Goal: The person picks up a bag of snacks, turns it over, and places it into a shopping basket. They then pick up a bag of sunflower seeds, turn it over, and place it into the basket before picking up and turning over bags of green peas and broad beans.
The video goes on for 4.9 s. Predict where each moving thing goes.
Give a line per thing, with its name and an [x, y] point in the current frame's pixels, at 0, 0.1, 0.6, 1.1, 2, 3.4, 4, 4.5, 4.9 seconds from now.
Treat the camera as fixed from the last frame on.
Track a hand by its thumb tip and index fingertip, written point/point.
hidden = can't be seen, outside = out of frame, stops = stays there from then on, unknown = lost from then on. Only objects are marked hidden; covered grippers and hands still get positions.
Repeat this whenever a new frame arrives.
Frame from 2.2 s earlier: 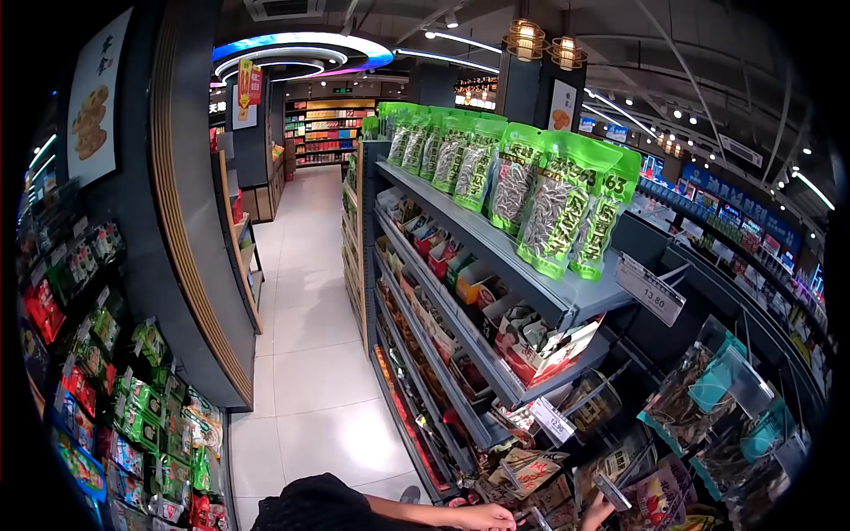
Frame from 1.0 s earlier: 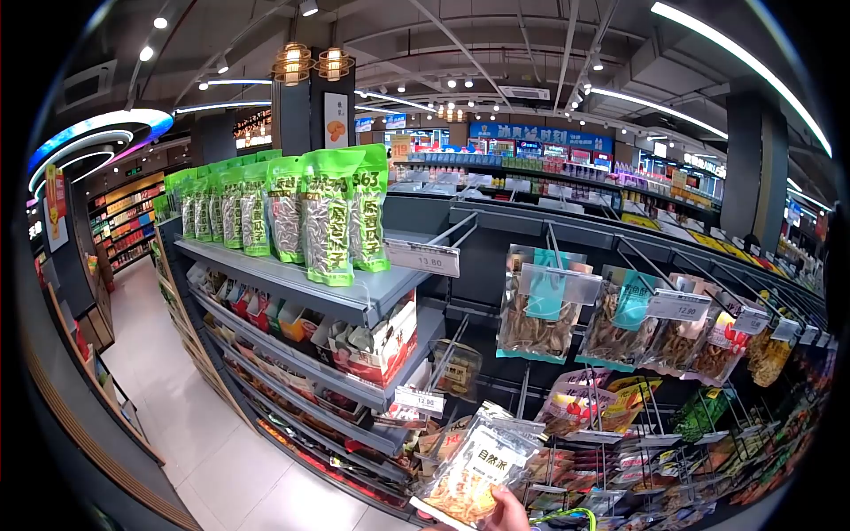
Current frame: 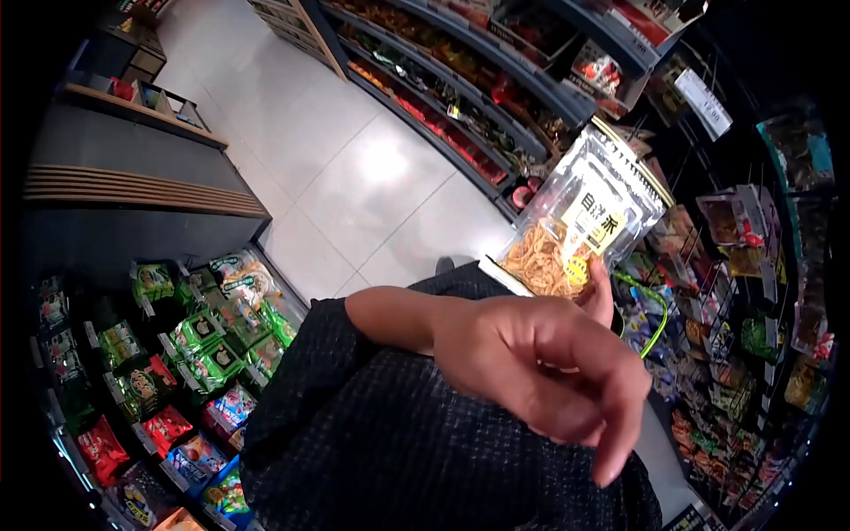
clear zip bag of dried shredded snack: [579, 219] [569, 231] [580, 238] [576, 233] [557, 208] [559, 231] stops
left hand: [577, 446]/[591, 474] [584, 480]/[587, 509] [557, 343]/[537, 316] [523, 262]/[531, 261] [518, 246]/[525, 247] [492, 244]/[497, 250] [515, 267]/[525, 260] [518, 268]/[529, 259] unknown
right hand: [596, 265]/[584, 245] [587, 267]/[576, 248] [582, 277]/[577, 259] [585, 267]/[577, 250] [556, 278]/[555, 270] [559, 293]/[559, 284] [557, 289]/[557, 278] [571, 287]/[567, 277] [559, 294]/[560, 280]

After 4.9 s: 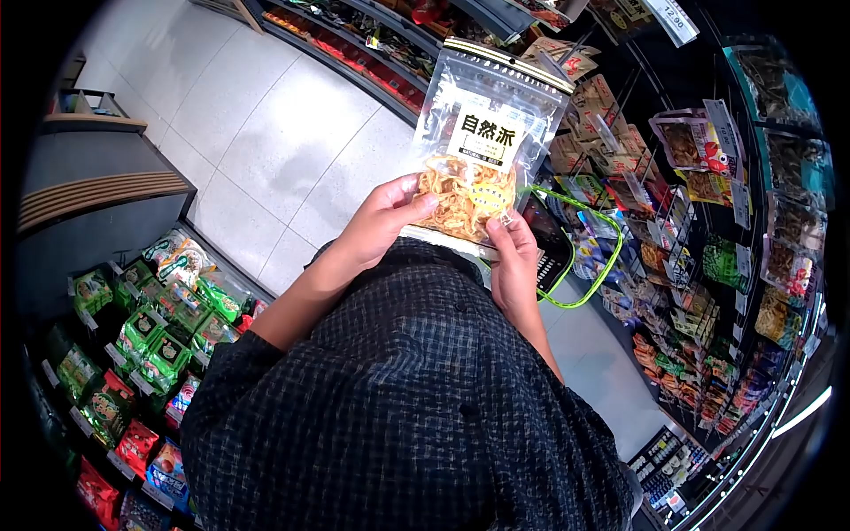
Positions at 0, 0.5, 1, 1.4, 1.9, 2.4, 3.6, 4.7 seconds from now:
clear zip bag of dried shredded snack: [485, 147] [481, 148] [477, 141] [476, 139] [477, 136] [479, 139] [413, 134] [576, 159]
right hand: [491, 221]/[492, 204] [489, 220]/[489, 203] [485, 217]/[485, 198] [485, 212]/[485, 193] [486, 210]/[487, 191] [487, 213]/[487, 195] [439, 225]/[432, 180] [574, 211]/[572, 195]

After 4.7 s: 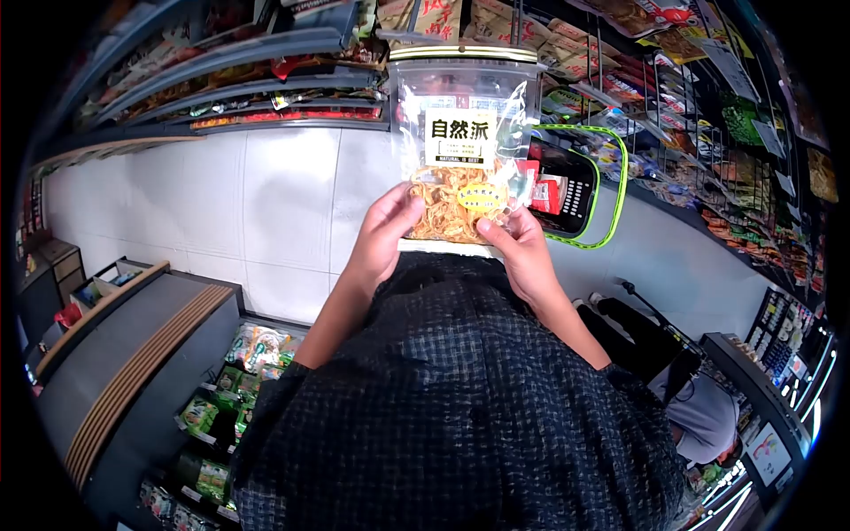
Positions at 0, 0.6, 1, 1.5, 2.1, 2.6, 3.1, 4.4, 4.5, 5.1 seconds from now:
clear zip bag of dried shredded snack: [462, 149] [432, 81] [424, 49] [447, 38] [435, 55] [420, 32] [474, 61] [449, 54] stops
left hand: [419, 199]/[432, 184] [425, 147]/[423, 132] [408, 111]/[409, 98] [413, 122]/[410, 101] [410, 146]/[404, 123] [410, 122]/[396, 103] [486, 187]/[481, 122] [414, 135]/[413, 123] stops
right hand: [481, 221]/[482, 191] [486, 147]/[479, 123] [478, 113]/[470, 94] [497, 99]/[487, 80] [487, 120]/[475, 99] [489, 113]/[501, 75] [483, 121]/[465, 85] [497, 117]/[479, 102] stops

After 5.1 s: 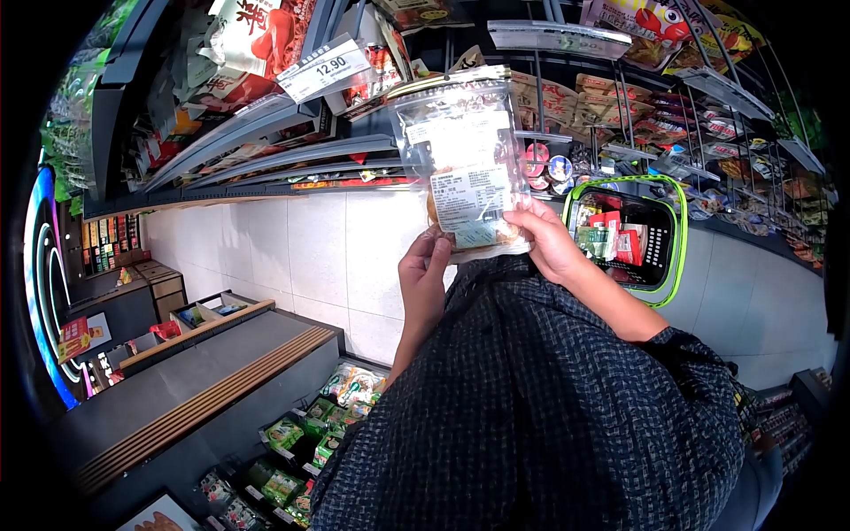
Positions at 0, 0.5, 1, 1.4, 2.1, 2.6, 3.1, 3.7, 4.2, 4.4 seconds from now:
clear zip bag of dried shredded snack: [462, 165] [464, 166] [463, 170] [466, 166] [457, 172] [463, 173] [457, 184] [442, 207] [437, 208] [436, 200]
left hand: [443, 239]/[447, 224] [444, 241]/[445, 226] [445, 243]/[449, 228] [447, 246]/[452, 231] [440, 247]/[449, 232] [442, 247]/[454, 233] [460, 282]/[474, 240] [467, 305]/[473, 262] [450, 324]/[452, 267] [457, 312]/[457, 261]
right hand: [509, 213]/[495, 200] [509, 214]/[496, 201] [509, 216]/[496, 203] [511, 214]/[496, 195] [508, 216]/[493, 200] [507, 221]/[489, 204] [512, 226]/[483, 210] [500, 256]/[466, 241] [491, 255]/[464, 234] [490, 252]/[464, 230]

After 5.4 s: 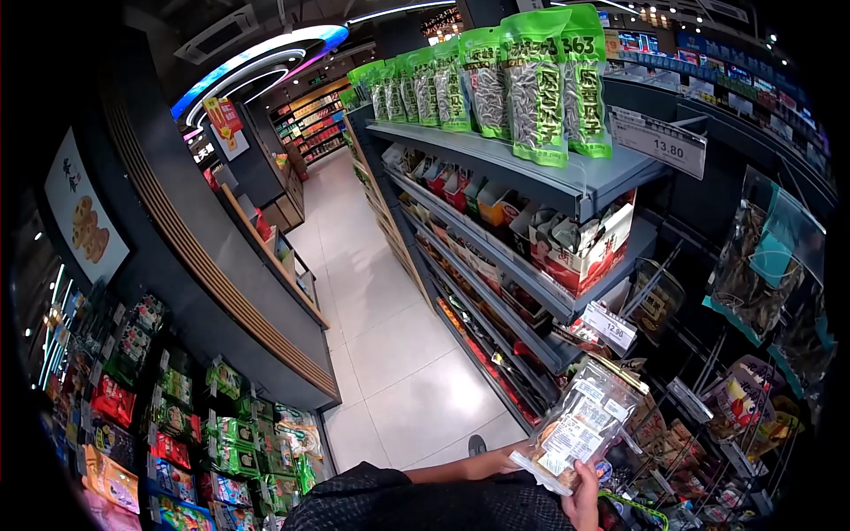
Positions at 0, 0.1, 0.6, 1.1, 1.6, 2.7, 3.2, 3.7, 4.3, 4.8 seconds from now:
clear zip bag of dried shredded snack: [582, 423] [582, 425] [589, 426] [582, 421] [578, 416] [569, 413] [573, 409] stops
left hand: [526, 467]/[542, 453] [538, 460]/[551, 451] [536, 422]/[547, 431] [546, 448]/[554, 441] [545, 444]/[551, 437] [536, 437]/[542, 433] [545, 435]/[549, 431] stops
right hand: [576, 464]/[574, 446] [578, 464]/[575, 445] [585, 462]/[583, 448] [576, 459]/[577, 448] [579, 457]/[576, 449] [599, 458]/[586, 468] [573, 460]/[570, 456] stops

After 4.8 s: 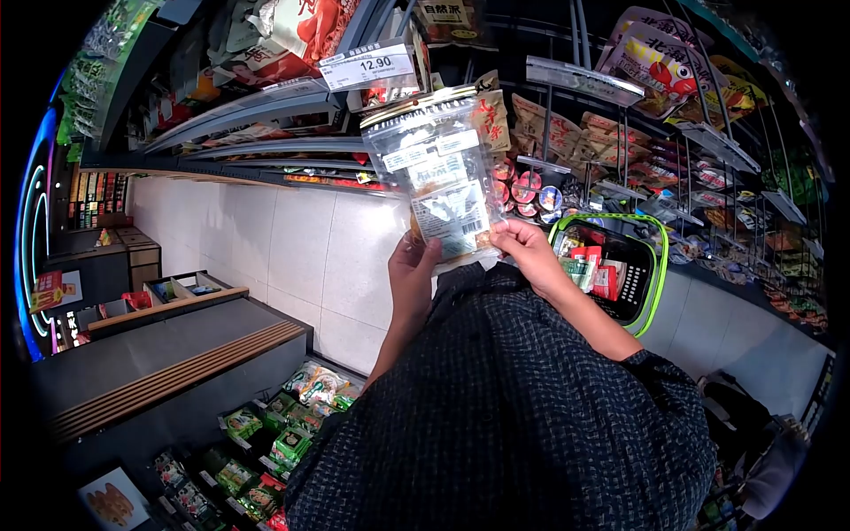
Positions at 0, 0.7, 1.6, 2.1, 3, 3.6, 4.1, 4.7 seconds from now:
left hand: [435, 240]/[434, 226] [435, 240]/[435, 227] [437, 244]/[438, 232] [447, 250]/[441, 229] [436, 244]/[438, 231] [435, 248]/[438, 233] [436, 249]/[440, 237] [454, 249]/[450, 226]
right hand: [492, 237]/[488, 238] [493, 237]/[487, 237] [494, 237]/[491, 241] [497, 236]/[494, 239] [494, 240]/[489, 241] [494, 244]/[489, 245] [495, 246]/[491, 248] [485, 259]/[496, 211]

